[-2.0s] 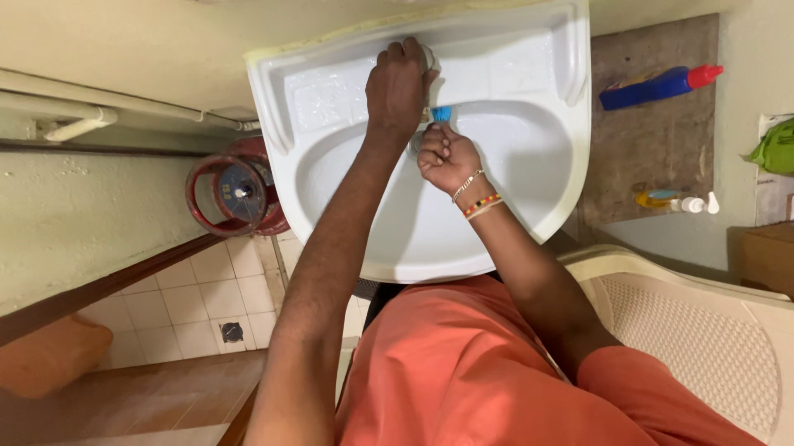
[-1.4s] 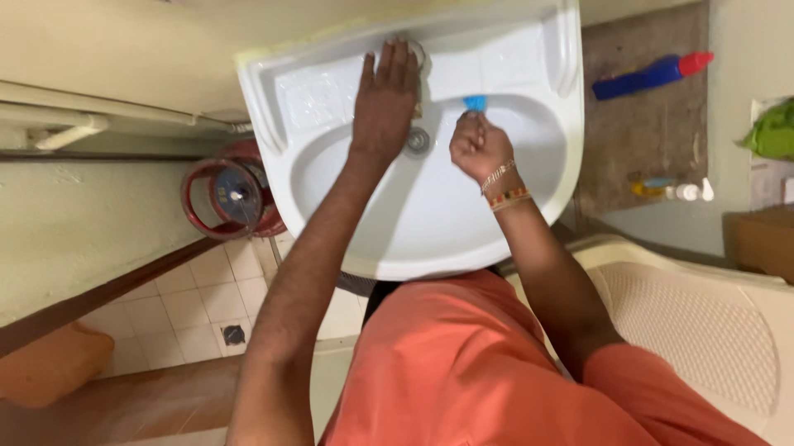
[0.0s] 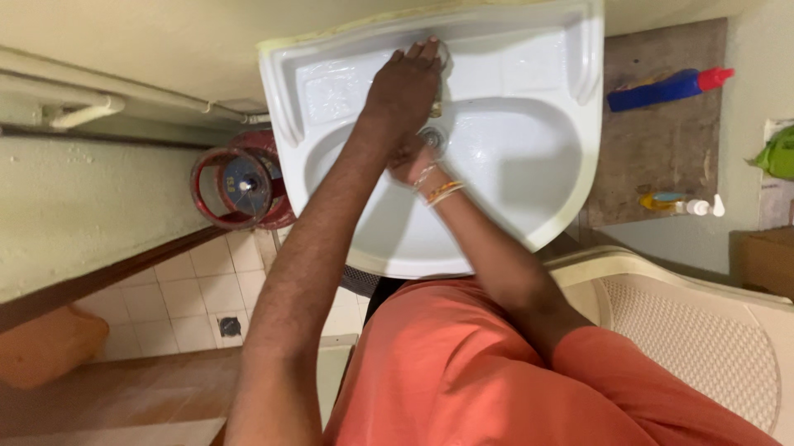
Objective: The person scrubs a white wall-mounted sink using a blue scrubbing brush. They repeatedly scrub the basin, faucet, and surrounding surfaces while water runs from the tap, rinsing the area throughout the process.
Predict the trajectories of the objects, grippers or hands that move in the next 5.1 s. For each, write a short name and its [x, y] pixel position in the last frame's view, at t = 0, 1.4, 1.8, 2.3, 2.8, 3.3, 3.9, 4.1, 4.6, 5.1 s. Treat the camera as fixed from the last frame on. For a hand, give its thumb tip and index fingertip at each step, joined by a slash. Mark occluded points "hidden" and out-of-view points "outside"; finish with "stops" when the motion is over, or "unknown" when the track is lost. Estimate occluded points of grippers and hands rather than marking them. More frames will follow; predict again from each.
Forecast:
blue scrubbing brush: hidden hidden [445, 118] [460, 101] [442, 95] [450, 61] [491, 38] [500, 40] [557, 35] [516, 57]
left hand: [421, 91]/[432, 56] [411, 95]/[430, 60] [412, 89]/[433, 53] [412, 86]/[428, 55] [407, 88]/[429, 55] stops
right hand: [404, 137]/[409, 138] [404, 139]/[415, 145] [449, 129]/[449, 140] [469, 116]/[476, 121] [452, 103]/[461, 119] [464, 83]/[471, 84] [511, 52]/[522, 34] [508, 55]/[523, 37] [570, 59]/[574, 65] [533, 76]/[540, 82]

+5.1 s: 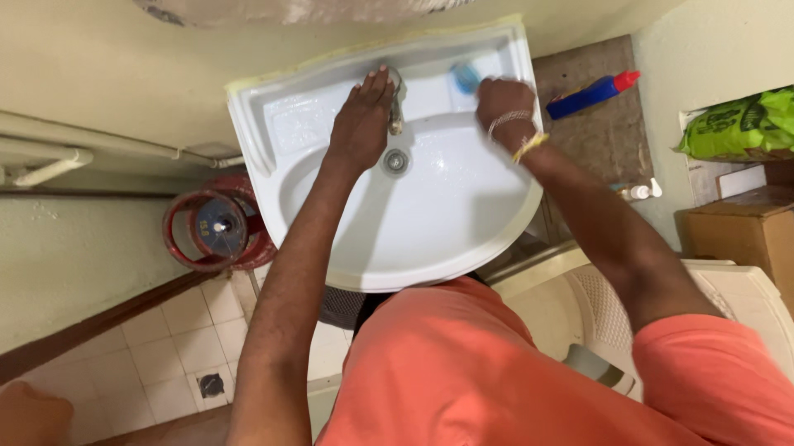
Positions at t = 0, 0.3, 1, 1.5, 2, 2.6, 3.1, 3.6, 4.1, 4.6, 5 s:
blue scrubbing brush: [469, 81] [415, 100] [493, 97] [478, 66] [434, 113] [495, 109] [449, 100] [414, 120] [412, 127] [395, 172] [368, 132]
left hand: [373, 118]/[390, 84] [376, 117]/[389, 83] [373, 116]/[390, 82] [378, 117]/[391, 84] [375, 121]/[388, 84] [378, 119]/[390, 82] [371, 118]/[388, 82] [369, 120]/[391, 82] [370, 122]/[388, 87] [406, 187]/[414, 193] [367, 148]/[371, 162]
right hand: [486, 96]/[493, 101] [444, 114]/[443, 111] [498, 117]/[500, 120] [494, 84]/[496, 89] [462, 128]/[463, 129] [500, 125]/[512, 137] [452, 120]/[460, 126] [420, 130]/[439, 143] [418, 140]/[435, 156] [406, 202]/[413, 200] [419, 105]/[393, 88]

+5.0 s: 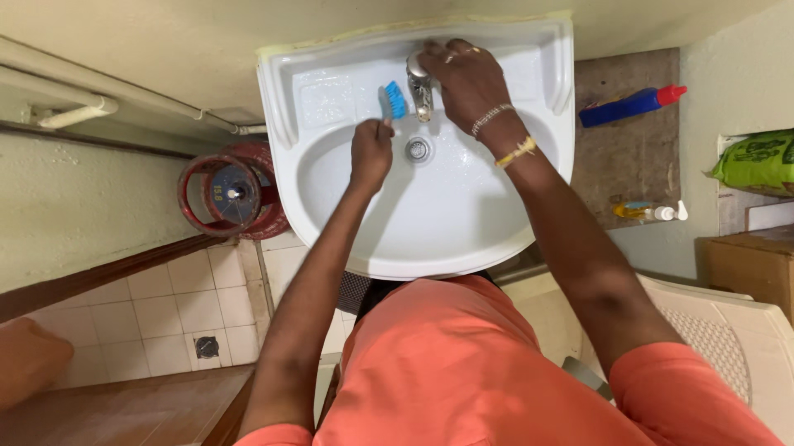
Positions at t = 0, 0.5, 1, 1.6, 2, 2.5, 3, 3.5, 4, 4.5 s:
blue scrubbing brush: [390, 105] [401, 104] [399, 94] [367, 67] [313, 74] [312, 105] [334, 114] [301, 74] [313, 98] [339, 107]
left hand: [386, 122]/[389, 137] [393, 107]/[388, 127] [397, 107]/[393, 122] [349, 87]/[349, 82] [303, 92]/[299, 80] [309, 128]/[309, 132] [325, 132]/[321, 123] [294, 108]/[292, 99] [308, 123]/[309, 124] [332, 122]/[336, 129]
right hand: [447, 80]/[423, 60] [438, 82]/[416, 63] [439, 85]/[417, 67] stops

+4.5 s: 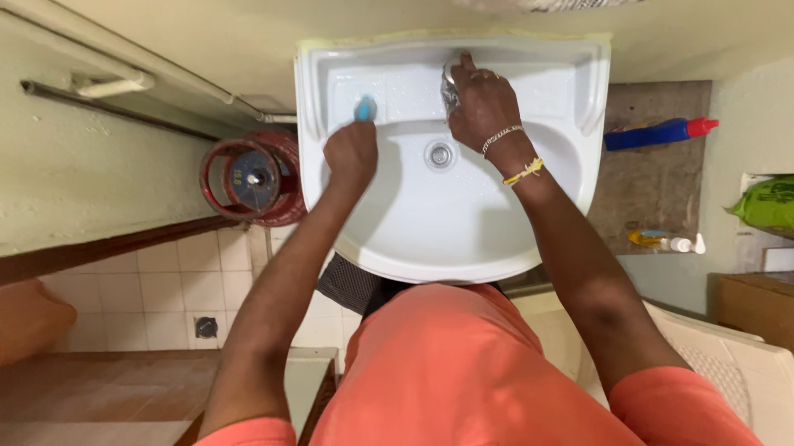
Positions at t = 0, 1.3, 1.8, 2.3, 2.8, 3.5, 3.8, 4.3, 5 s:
blue scrubbing brush: [363, 113] [356, 107] [417, 77] [437, 108] [428, 97] [375, 83] [340, 129] [355, 91] [362, 92]
left hand: [355, 127]/[357, 133] [356, 131]/[359, 135] [414, 106]/[414, 108] [431, 116]/[424, 139] [424, 114]/[422, 122] [369, 104]/[374, 107] [341, 148]/[342, 153] [354, 119]/[358, 126] [359, 120]/[362, 127]

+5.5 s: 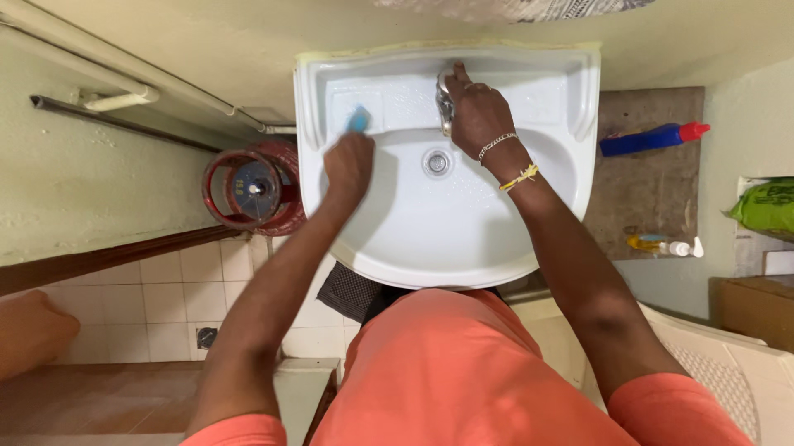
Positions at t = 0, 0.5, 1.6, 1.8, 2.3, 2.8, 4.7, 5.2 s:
blue scrubbing brush: [357, 124] [374, 115] [523, 149] [452, 146] hidden hidden hidden hidden
left hand: [351, 138]/[353, 146] [367, 138]/[367, 143] [443, 139]/[442, 117] [469, 103]/[454, 80] [448, 101]/[443, 79] [430, 110]/[461, 90] [425, 118]/[457, 93] [427, 118]/[457, 93]
right hand: [464, 114]/[451, 84] [463, 114]/[453, 83] [505, 158]/[506, 156] [439, 159]/[438, 160] [425, 157]/[423, 159] [401, 163]/[405, 170] [363, 185]/[364, 188] [380, 169]/[384, 177]

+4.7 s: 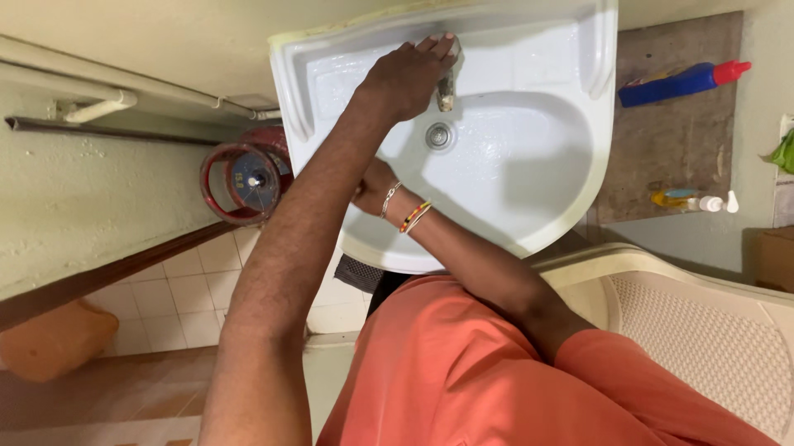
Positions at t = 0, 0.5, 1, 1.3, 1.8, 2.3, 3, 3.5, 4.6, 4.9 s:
blue scrubbing brush: hidden hidden [427, 115] [495, 108] [488, 117] [463, 50] [535, 66] [503, 45] [465, 35] [565, 23]
left hand: [416, 88]/[450, 56] [418, 87]/[449, 55] [418, 85]/[450, 55] [419, 88]/[449, 58] [417, 78]/[448, 52] [411, 80]/[449, 45] [410, 82]/[444, 47] [421, 88]/[437, 43] stops
right hand: [359, 164]/[360, 168] [375, 146]/[380, 154] [425, 132]/[428, 143] [490, 117]/[493, 124] [488, 135]/[475, 142] [469, 64]/[475, 76] [537, 93]/[539, 101] [525, 61]/[533, 58] [496, 46]/[495, 41] [579, 40]/[586, 45]

